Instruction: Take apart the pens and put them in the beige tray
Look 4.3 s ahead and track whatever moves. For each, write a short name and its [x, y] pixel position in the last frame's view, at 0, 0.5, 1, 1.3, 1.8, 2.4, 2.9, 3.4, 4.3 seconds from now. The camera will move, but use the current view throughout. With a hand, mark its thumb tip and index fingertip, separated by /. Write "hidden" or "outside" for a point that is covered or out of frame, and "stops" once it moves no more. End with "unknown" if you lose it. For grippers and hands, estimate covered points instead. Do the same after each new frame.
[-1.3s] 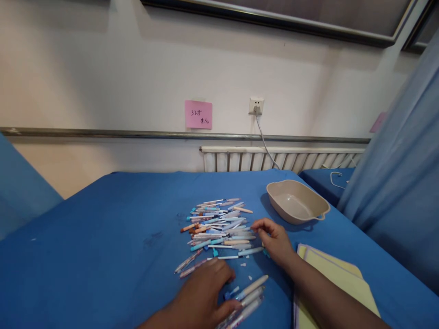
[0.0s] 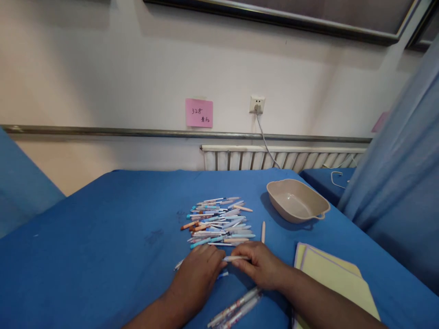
beige pen: [235, 259] [235, 259] [235, 261] [236, 258] [247, 248] [236, 254] [246, 246] [245, 249] hidden
clear patterned pen: [234, 307] [234, 307] [234, 307] [234, 307] [234, 307] [234, 307] [234, 307] [234, 307] [237, 271]
left hand: [226, 264]/[225, 266] [229, 266]/[226, 263] [228, 268]/[225, 268] [226, 267]/[226, 256] [215, 254]/[213, 263] [224, 261]/[223, 266] [215, 257]/[217, 257] [215, 259]/[217, 258] [225, 277]/[228, 280]
right hand: [235, 263]/[231, 267] [235, 265]/[232, 267] [235, 266]/[233, 269] [236, 264]/[233, 265] [245, 254]/[243, 255] [238, 259]/[235, 258] [248, 252]/[248, 252] [247, 252]/[247, 253] [240, 256]/[238, 261]

